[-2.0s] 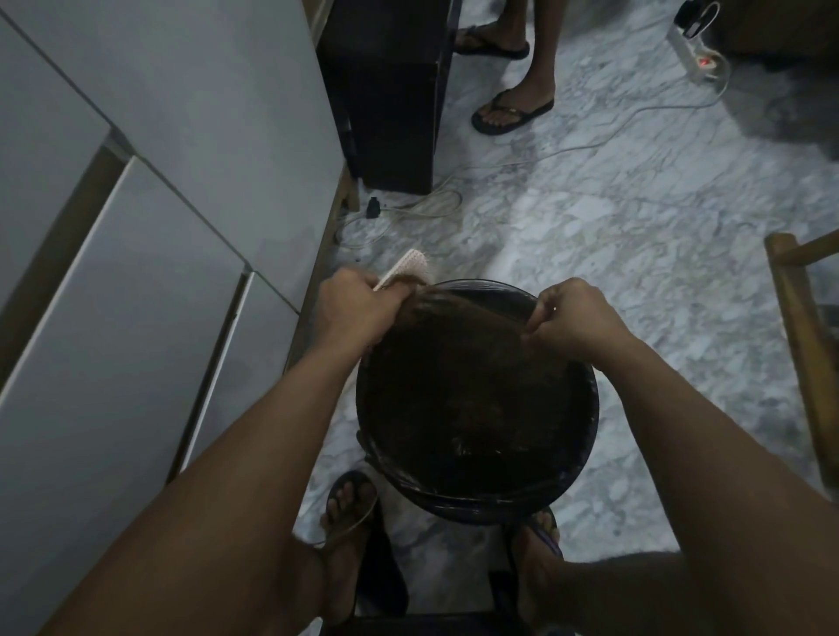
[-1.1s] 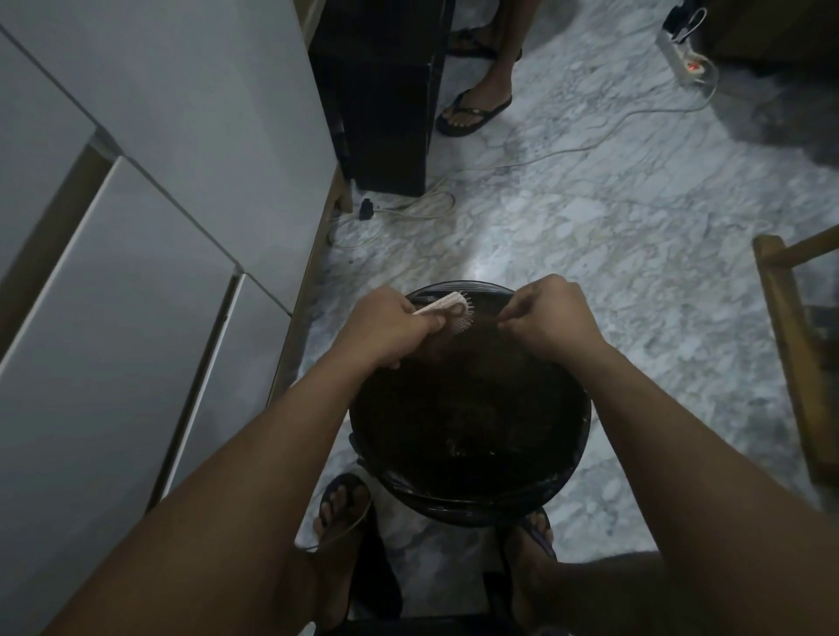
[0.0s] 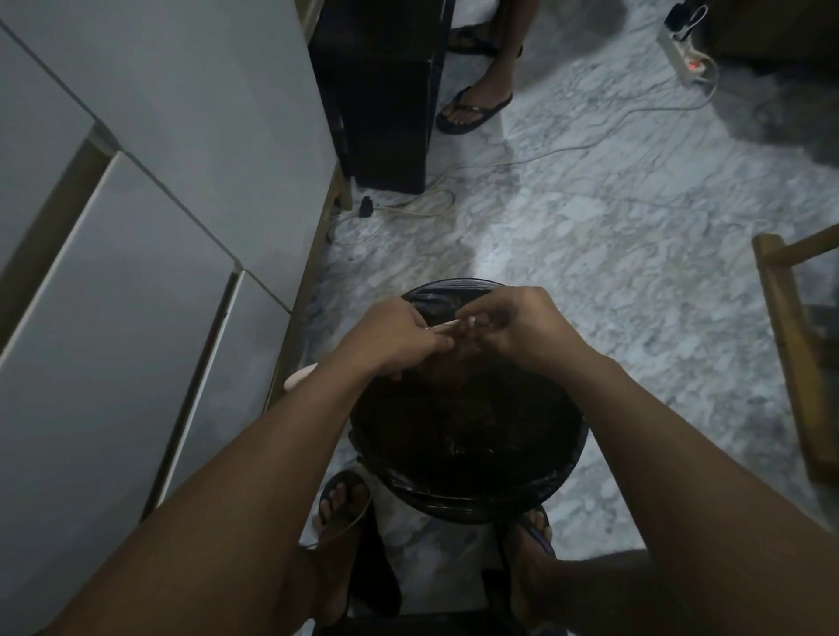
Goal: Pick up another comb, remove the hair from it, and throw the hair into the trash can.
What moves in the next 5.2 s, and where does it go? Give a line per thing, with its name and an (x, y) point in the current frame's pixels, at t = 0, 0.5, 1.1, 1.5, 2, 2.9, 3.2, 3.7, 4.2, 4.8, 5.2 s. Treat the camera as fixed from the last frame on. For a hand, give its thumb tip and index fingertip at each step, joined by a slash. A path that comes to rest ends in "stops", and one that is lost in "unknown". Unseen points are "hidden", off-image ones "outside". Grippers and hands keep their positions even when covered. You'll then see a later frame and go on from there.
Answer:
pale pink hairbrush: (430, 330) (430, 323) (410, 314) (399, 306) (417, 295) (424, 302) (428, 300) (409, 291) (440, 289) (398, 276) (402, 271)
clump of brown hair: (464, 338) (467, 335) (444, 296) (449, 292) (447, 302) (466, 314) (475, 310) (482, 308) (459, 319) (466, 315) (471, 321)
left hand: (449, 338)/(431, 353) (450, 329)/(430, 342) (435, 276)/(434, 308) (419, 279)/(410, 302) (429, 295)/(420, 315) (443, 315)/(421, 312) (444, 309)/(423, 311) (417, 299)/(395, 295) (445, 296)/(425, 300) (405, 290)/(379, 275) (411, 282)/(386, 267)
right hand: (471, 329)/(459, 315) (500, 313)/(490, 310) (449, 321)/(441, 334) (508, 300)/(509, 315) (489, 324)/(483, 300) (490, 303)/(487, 307) (509, 289)/(505, 295) (561, 281)/(553, 286) (465, 320)/(473, 282) (531, 318)/(531, 317) (546, 335)/(550, 336)

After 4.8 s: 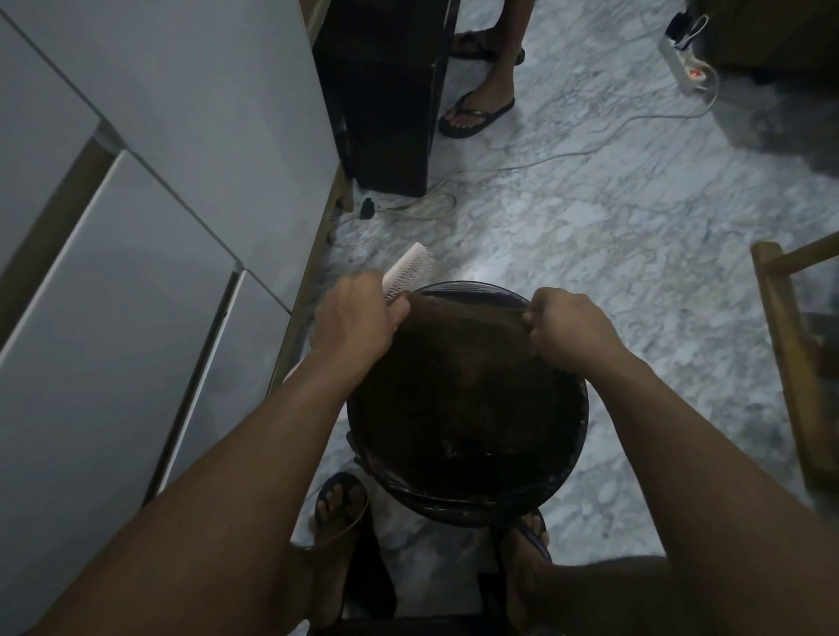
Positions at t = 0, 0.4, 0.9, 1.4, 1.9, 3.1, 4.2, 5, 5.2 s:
pale pink hairbrush: (399, 278) (402, 273) (439, 284) (417, 281) (434, 286) (416, 340) (421, 343) (424, 330) (434, 329)
clump of brown hair: (465, 317) (470, 323) (456, 326) (457, 330) (455, 329) (454, 324) (459, 329) (493, 339) hidden
left hand: (404, 292)/(379, 277) (411, 284)/(386, 269) (446, 294)/(428, 294) (430, 291)/(413, 287) (445, 295)/(432, 310) (430, 304)/(439, 320) (438, 294)/(439, 312) (422, 312)/(432, 308) (433, 311)/(446, 307)
right hand: (530, 322)/(529, 321) (545, 339)/(549, 340) (465, 339)/(461, 344) (485, 379)/(484, 369) (464, 345)/(465, 354) (468, 325)/(466, 331) (464, 342)/(470, 312) (508, 347)/(501, 333) (472, 334)/(473, 290)

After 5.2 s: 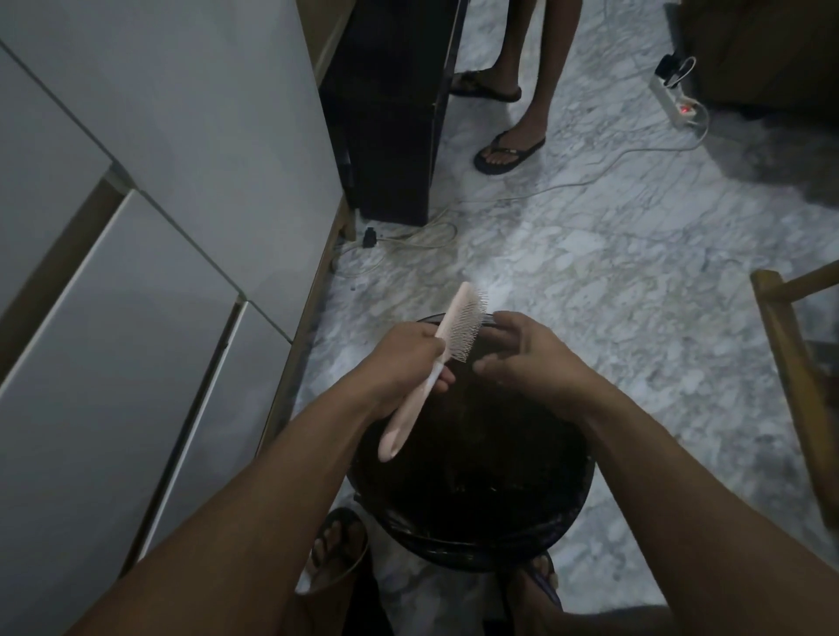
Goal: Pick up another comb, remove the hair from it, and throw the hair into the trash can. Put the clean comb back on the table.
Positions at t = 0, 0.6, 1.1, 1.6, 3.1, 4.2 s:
pale pink hairbrush: (437, 363) (422, 353) (439, 392) (453, 408) hidden hidden
left hand: (436, 345)/(449, 340) (434, 343)/(437, 327) (452, 400)/(456, 372) (472, 415)/(465, 376) unknown
right hand: (475, 369)/(476, 324) (508, 411)/(495, 414) (527, 413)/(509, 380) (537, 358)/(532, 328) unknown

